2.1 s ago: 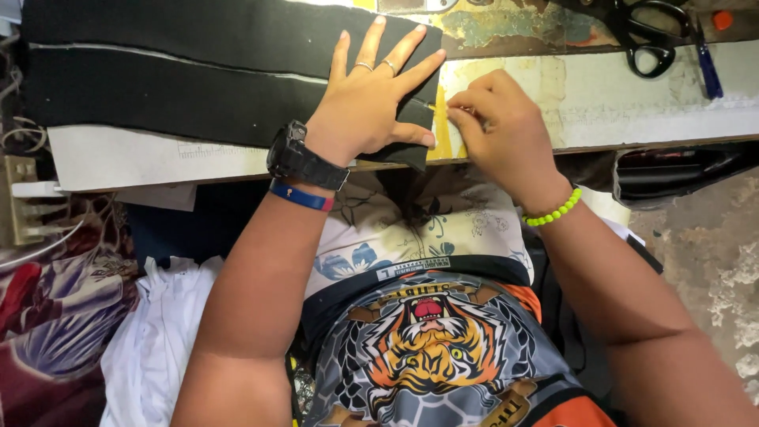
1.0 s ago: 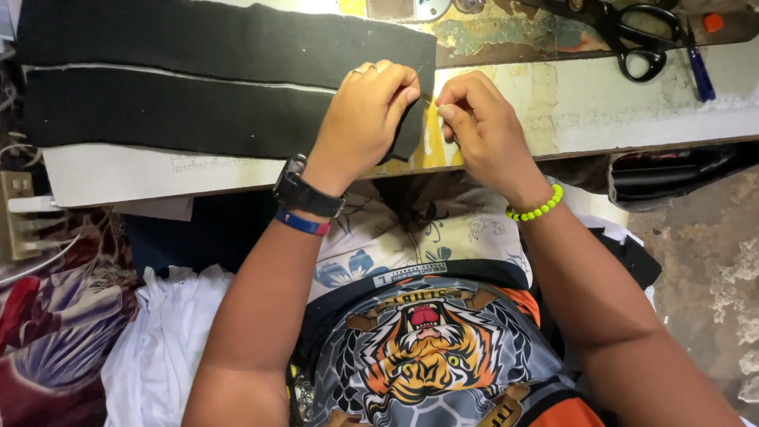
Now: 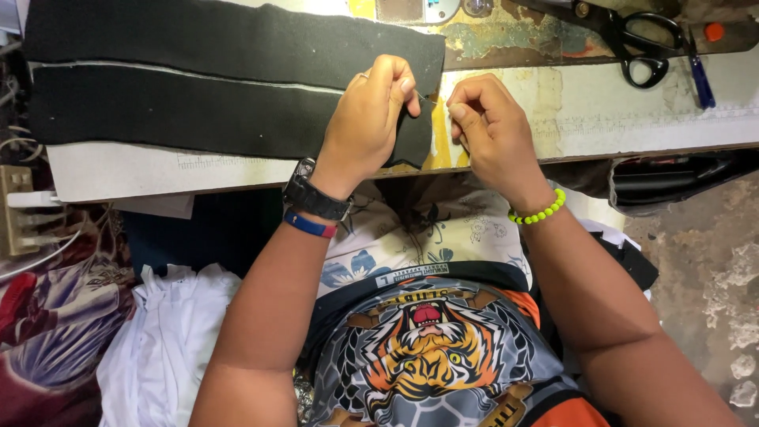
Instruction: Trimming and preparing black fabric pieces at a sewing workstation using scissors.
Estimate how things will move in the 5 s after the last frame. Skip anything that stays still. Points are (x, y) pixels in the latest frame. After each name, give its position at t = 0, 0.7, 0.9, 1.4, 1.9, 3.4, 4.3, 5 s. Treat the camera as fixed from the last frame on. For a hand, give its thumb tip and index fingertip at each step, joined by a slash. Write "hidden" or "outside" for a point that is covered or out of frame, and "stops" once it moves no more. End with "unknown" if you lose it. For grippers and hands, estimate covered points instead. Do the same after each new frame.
black fabric piece with white seam: (235, 79) (235, 80) (236, 79) (236, 79) (236, 82) (264, 113) (250, 102) (247, 105)
left hand: (404, 75)/(407, 94) (394, 68)/(399, 79) (441, 112)/(426, 86) (446, 120)/(451, 71) (459, 130)/(449, 63) (427, 73)/(420, 90) (418, 68)/(419, 85) (423, 69)/(412, 96)
right hand: (458, 103)/(454, 113) (463, 100)/(461, 106) (462, 98)/(458, 104) (437, 97)/(438, 106) (460, 113)/(462, 127) (427, 105)/(435, 120) (434, 93)/(437, 77) (444, 83)/(442, 84)

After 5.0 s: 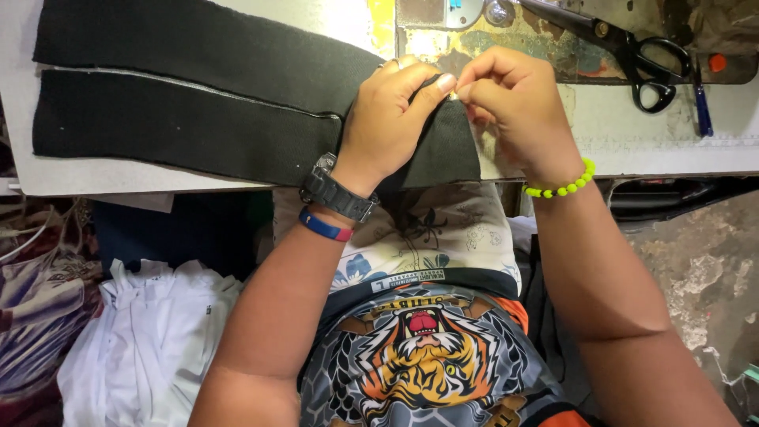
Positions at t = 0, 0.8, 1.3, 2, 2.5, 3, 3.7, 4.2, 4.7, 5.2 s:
right hand: (464, 93)/(463, 95) (463, 89)/(463, 93) (454, 92)/(456, 98) (458, 92)/(456, 97) (480, 69)/(480, 74) (462, 96)/(461, 100) (467, 86)/(466, 83) (452, 103)/(457, 105) (477, 81)/(476, 90) (468, 88)/(471, 96)

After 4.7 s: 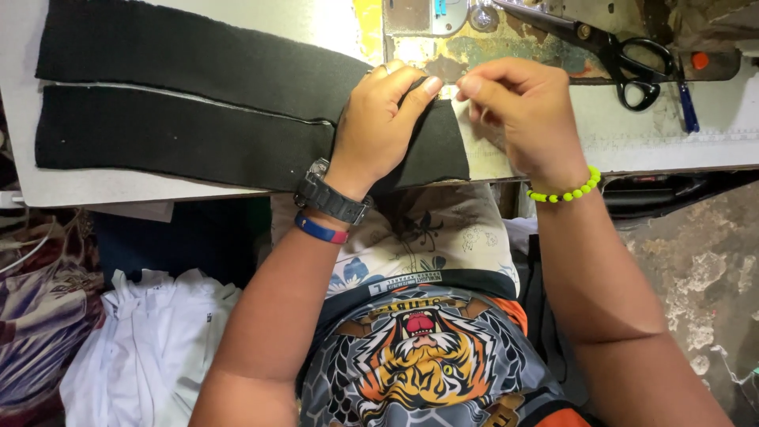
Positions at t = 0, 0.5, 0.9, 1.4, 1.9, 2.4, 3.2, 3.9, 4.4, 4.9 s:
left hand: (434, 81)/(421, 107) (435, 83)/(415, 112) (437, 85)/(423, 107) (437, 83)/(426, 107) (439, 84)/(434, 102) (437, 85)/(428, 103) (438, 85)/(430, 101) (438, 85)/(425, 106) (438, 87)/(419, 110) (448, 106)/(441, 107)
right hand: (463, 84)/(462, 93) (454, 91)/(458, 99) (464, 81)/(469, 89) (449, 99)/(447, 95) (528, 114)/(541, 167) (455, 89)/(459, 94) (467, 87)/(466, 91) (453, 83)/(454, 86) (465, 73)/(463, 81) (471, 77)/(474, 78)

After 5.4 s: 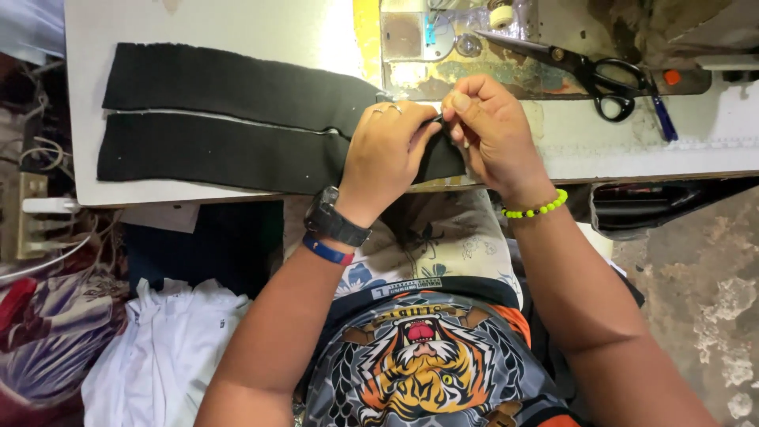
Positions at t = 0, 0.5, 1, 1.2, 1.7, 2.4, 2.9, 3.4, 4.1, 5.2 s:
black fabric piece with white seam: (279, 126) (282, 128) (283, 129) (283, 126) (262, 127) (287, 143) (296, 142) (289, 140) (285, 139) (292, 138)
left hand: (434, 124)/(435, 123) (445, 130)/(442, 130) (448, 134)/(446, 139) (446, 138)/(446, 143) (407, 148)/(385, 125) (403, 127)/(392, 142) (430, 103)/(412, 109) (430, 95)/(426, 106) (423, 90)/(426, 95) (402, 71)/(422, 60)
right hand: (456, 96)/(456, 99) (462, 106)/(462, 108) (464, 119)/(464, 120) (473, 132)/(468, 132) (467, 219)/(464, 210) (446, 152)/(445, 144) (435, 151)/(431, 139) (428, 142)/(443, 166) (431, 145)/(451, 167) (456, 128)/(444, 129)

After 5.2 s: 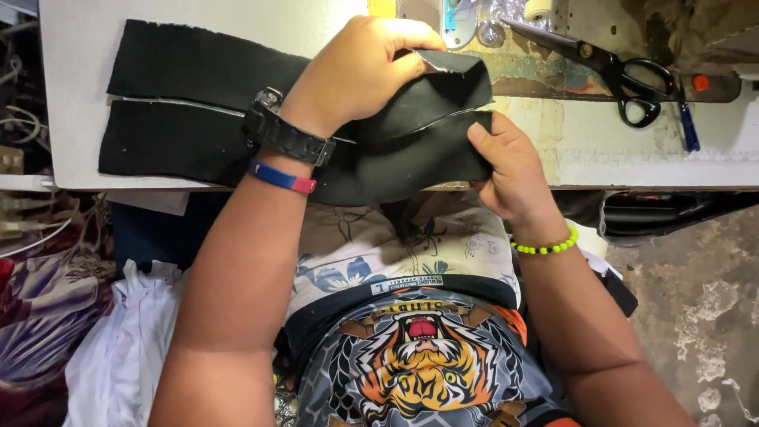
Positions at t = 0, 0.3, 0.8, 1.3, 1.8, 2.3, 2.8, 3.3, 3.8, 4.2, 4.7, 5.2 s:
black fabric piece with white seam: (296, 126) (294, 126) (291, 131) (287, 128) stops
left hand: (423, 59)/(445, 48) (427, 65)/(420, 65) (451, 128)/(442, 129) (427, 80)/(386, 111) (431, 86)/(390, 114) (431, 88)/(395, 114) (433, 88)/(392, 114) (434, 89)/(398, 115) (434, 91)/(401, 116) (434, 92)/(398, 116) (435, 92)/(402, 117) (436, 92)/(406, 117)
right hand: (475, 125)/(460, 125) (462, 137)/(457, 135) (449, 151)/(447, 145) (441, 147)/(443, 153) (448, 126)/(445, 115) (444, 121)/(452, 120) (450, 119)/(455, 118) (448, 121)/(455, 119) (454, 121)/(459, 119) (465, 117)/(457, 116) (447, 121)/(454, 117) (454, 118)/(458, 115)

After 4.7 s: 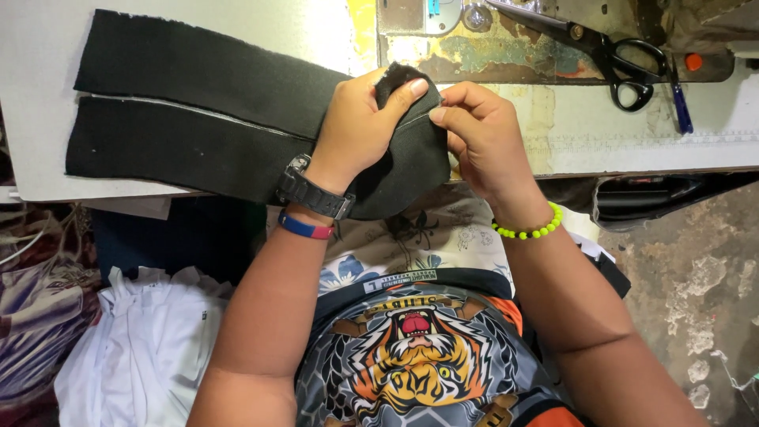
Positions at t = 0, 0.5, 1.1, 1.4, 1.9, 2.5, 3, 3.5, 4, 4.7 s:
right hand: (435, 114)/(442, 110) (441, 111)/(445, 108) (453, 109)/(451, 110) (440, 111)/(445, 110) (451, 104)/(452, 114) (462, 104)/(461, 116) (470, 100)/(469, 114) (485, 96)/(483, 107) (477, 91)/(475, 101) (473, 109)/(500, 108)

